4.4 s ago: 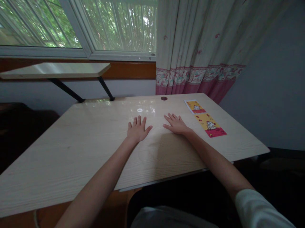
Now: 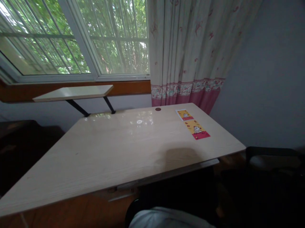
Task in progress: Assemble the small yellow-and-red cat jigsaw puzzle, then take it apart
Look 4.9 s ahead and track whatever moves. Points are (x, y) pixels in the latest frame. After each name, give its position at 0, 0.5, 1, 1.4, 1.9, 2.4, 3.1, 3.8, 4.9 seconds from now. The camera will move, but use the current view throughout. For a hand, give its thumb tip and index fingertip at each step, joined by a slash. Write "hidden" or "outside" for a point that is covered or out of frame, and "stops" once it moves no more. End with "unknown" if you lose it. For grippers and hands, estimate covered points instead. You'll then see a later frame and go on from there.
yellow-and-red cat jigsaw puzzle: (197, 129) (197, 129) (175, 133) (168, 138) (168, 137) (166, 137) (164, 138) (152, 138) (148, 139)
white-bordered cat picture card: (184, 115) (184, 115) (164, 116) (154, 122) (124, 124) (100, 130) (95, 131) stops

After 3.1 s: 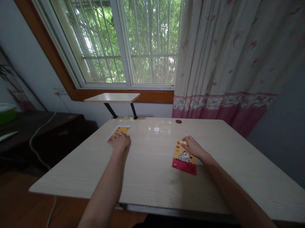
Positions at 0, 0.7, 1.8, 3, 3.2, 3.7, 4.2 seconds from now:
yellow-and-red cat jigsaw puzzle: (184, 158) (170, 155) (165, 155) (164, 157) stops
small yellow jigsaw piece: hidden hidden hidden hidden hidden (170, 143) (150, 137)
left hand: (128, 135)/(123, 134) (172, 145)/(170, 145) (168, 145)/(169, 145) (172, 143)/(170, 143) (172, 143)/(171, 143) (171, 143)/(170, 142) (149, 138)/(150, 137)
right hand: (182, 144)/(182, 142) (175, 139)/(174, 142) (180, 137)/(179, 139) (173, 141)/(171, 144) (173, 142)/(170, 145) (171, 144)/(170, 145) (163, 137)/(166, 141)

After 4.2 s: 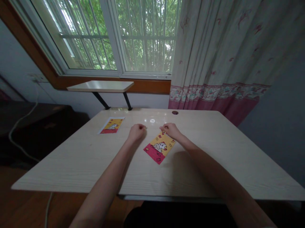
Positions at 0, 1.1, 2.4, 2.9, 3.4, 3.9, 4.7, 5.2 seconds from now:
left hand: (145, 129)/(146, 128) (155, 132)/(156, 132) (165, 134)/(162, 131) (164, 135)/(163, 135) (165, 140)/(164, 138) (164, 135)/(162, 133) (163, 137)/(162, 133) (163, 130)/(162, 131)
right hand: (160, 128)/(162, 132) (167, 137)/(166, 136) (163, 133)/(164, 136) (165, 129)/(165, 134) (166, 129)/(166, 133) (166, 128)/(166, 130) (169, 127)/(167, 129) (164, 131)/(163, 132)

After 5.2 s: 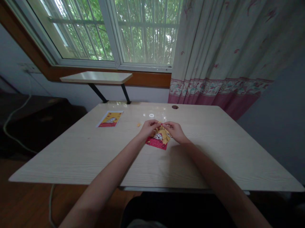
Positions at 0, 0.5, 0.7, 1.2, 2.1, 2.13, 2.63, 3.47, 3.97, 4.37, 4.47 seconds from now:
left hand: (162, 124)/(160, 126) (161, 122)/(160, 125) (160, 122)/(160, 124) (160, 121)/(159, 123) (162, 124)/(161, 123) (162, 124)/(161, 123) (162, 126)/(162, 122) (152, 124)/(155, 122) (163, 128)/(162, 129) (153, 126)/(153, 128) (150, 126)/(151, 126)

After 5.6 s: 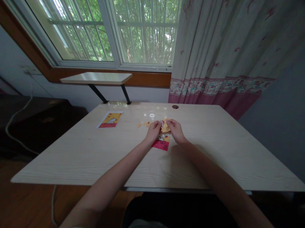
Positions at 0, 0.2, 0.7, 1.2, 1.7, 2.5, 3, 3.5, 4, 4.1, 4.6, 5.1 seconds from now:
left hand: (163, 121)/(162, 127) (159, 120)/(161, 126) (160, 120)/(162, 126) (160, 120)/(161, 124) (161, 120)/(161, 125) (152, 118)/(153, 120) (154, 121)/(155, 122) (151, 124)/(155, 121) (165, 124)/(162, 125) stops

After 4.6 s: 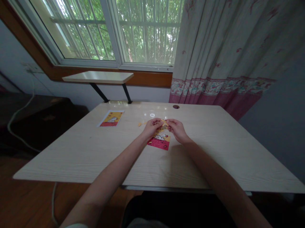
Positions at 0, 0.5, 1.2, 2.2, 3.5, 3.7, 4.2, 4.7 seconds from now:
left hand: (164, 123)/(162, 122) (164, 123)/(162, 123) (157, 120)/(156, 120) (152, 122)/(153, 120) (161, 125)/(161, 124) (161, 125)/(161, 124) (162, 125)/(161, 123) (160, 122)/(159, 120)
right hand: (167, 122)/(166, 122) (166, 122)/(166, 123) (170, 125)/(168, 125) (166, 125)/(167, 128) (164, 125)/(164, 127) (164, 125)/(164, 127) (164, 124)/(164, 128) (167, 126)/(169, 128)

